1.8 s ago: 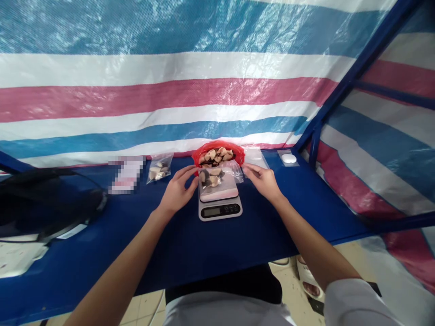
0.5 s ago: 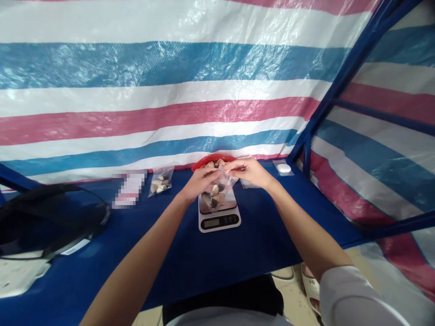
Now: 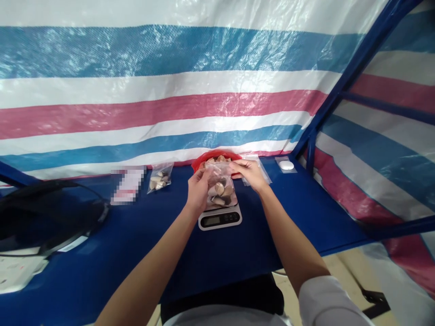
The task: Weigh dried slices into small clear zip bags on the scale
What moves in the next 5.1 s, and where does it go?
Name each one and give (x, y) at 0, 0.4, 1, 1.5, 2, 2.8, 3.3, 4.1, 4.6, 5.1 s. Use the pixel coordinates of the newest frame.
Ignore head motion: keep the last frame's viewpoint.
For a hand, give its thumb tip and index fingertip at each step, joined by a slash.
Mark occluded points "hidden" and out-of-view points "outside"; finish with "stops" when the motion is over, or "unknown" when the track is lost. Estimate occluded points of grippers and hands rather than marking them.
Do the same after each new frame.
left hand: (214, 166)/(214, 170) (212, 163)/(213, 167) (209, 168)/(209, 171) (208, 169)/(208, 172) (207, 170)/(207, 173) (211, 172)/(209, 175) (213, 173)/(212, 174) (214, 174)/(213, 175) (216, 175)/(214, 178) (218, 175)/(215, 176)
right hand: (230, 164)/(228, 164) (225, 165)/(224, 166) (229, 164)/(228, 168) (230, 165)/(229, 169) (227, 166)/(226, 171) (225, 168)/(225, 173) (224, 169)/(224, 173) (221, 173)/(221, 174) (223, 173)/(222, 176) (222, 175)/(222, 177)

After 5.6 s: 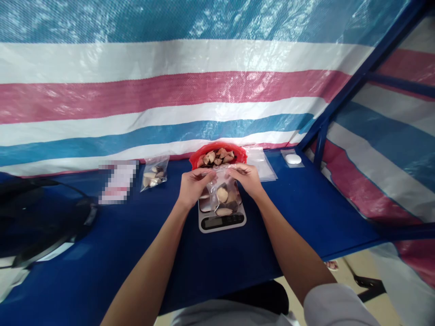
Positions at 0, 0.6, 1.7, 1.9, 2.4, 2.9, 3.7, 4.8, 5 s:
clear zip bag filled with dried slices: (224, 193) (224, 192) (222, 190) (222, 191) (221, 190) (205, 183) (177, 170) stops
left hand: (218, 173)/(215, 174) (217, 172)/(214, 174) (211, 170)/(210, 172) (215, 171)/(214, 172) (213, 170)/(212, 174) (191, 163)/(192, 165) (159, 157)/(161, 156) (160, 176)/(165, 168) (162, 175)/(166, 168)
right hand: (227, 170)/(226, 173) (226, 170)/(226, 173) (228, 169)/(228, 173) (225, 171)/(225, 175) (230, 168)/(227, 172) (212, 162)/(209, 160) (186, 154)/(183, 150) (172, 180)/(170, 169) (172, 180)/(171, 169)

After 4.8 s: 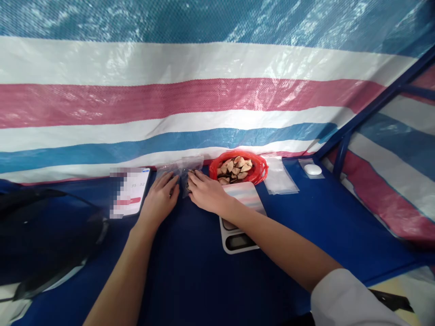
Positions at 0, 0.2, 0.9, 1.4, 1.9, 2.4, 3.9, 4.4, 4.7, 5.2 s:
small clear zip bag: hidden hidden hidden hidden hidden (278, 174) (259, 189) (247, 191) (238, 192) (232, 191)
left hand: (178, 185)/(181, 176) (180, 184)/(184, 176) (207, 204)/(209, 193) (211, 210)/(209, 194) (211, 210)/(209, 195) (211, 207)/(209, 193) (249, 176)/(252, 174) (238, 178)/(234, 176) (229, 171)/(227, 170) (227, 171)/(222, 164)
right hand: (191, 190)/(188, 178) (191, 190)/(188, 177) (251, 195)/(244, 186) (269, 203)/(262, 192) (270, 201)/(264, 191) (272, 184)/(267, 177) (269, 187)/(263, 183) (263, 183)/(255, 180) (254, 168)/(243, 171) (239, 166)/(236, 166)

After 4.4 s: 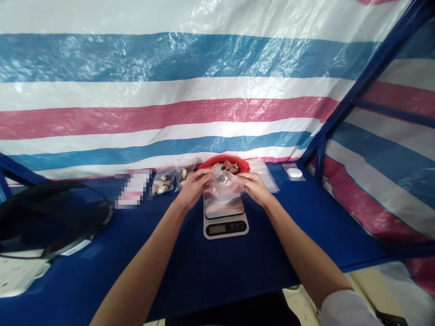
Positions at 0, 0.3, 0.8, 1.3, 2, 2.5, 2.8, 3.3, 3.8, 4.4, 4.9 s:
small clear zip bag: (223, 186) (216, 186) (212, 186) (210, 188) (209, 189) (211, 190) (213, 187) (213, 185) (217, 184) (217, 178) (216, 182)
left hand: (214, 174)/(214, 173) (207, 169)/(208, 169) (207, 169)/(206, 165) (211, 170)/(211, 168) (214, 167)/(212, 178) (217, 171)/(216, 178) (214, 173)/(211, 178) (220, 173)/(216, 165) (227, 183)/(214, 158) (221, 180)/(216, 165) (222, 183)/(218, 165)
right hand: (234, 178)/(232, 178) (228, 166)/(222, 170) (218, 166)/(218, 166) (219, 169)/(217, 170) (215, 173)/(213, 175) (217, 174)/(215, 177) (219, 172)/(218, 175) (220, 170)/(221, 175) (219, 171)/(216, 172) (224, 165)/(221, 164) (215, 174)/(216, 178)

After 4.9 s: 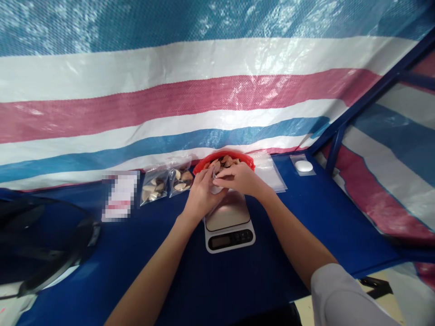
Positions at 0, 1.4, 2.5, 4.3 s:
small clear zip bag: (216, 188) (197, 184) (192, 184) (205, 188)
left hand: (224, 187)/(218, 166) (212, 174)/(203, 161) (206, 176)/(199, 161) (222, 189)/(219, 167)
right hand: (216, 181)/(217, 184) (225, 169)/(222, 171) (224, 177)/(220, 177) (215, 179)/(214, 184)

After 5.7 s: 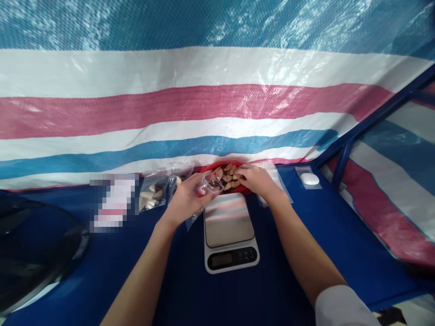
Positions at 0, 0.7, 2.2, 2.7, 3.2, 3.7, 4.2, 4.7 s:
left hand: (218, 193)/(214, 173) (219, 193)/(214, 174) (219, 193)/(216, 174) (219, 193)/(216, 175) (219, 192)/(215, 175) (224, 196)/(223, 175) (224, 198)/(223, 177) (214, 191)/(209, 172)
right hand: (240, 177)/(235, 176) (238, 176)/(231, 174) (234, 180)/(227, 173) (229, 178)/(229, 174) (234, 174)/(227, 170) (223, 182)/(215, 177) (217, 190)/(209, 188) (237, 181)/(234, 185)

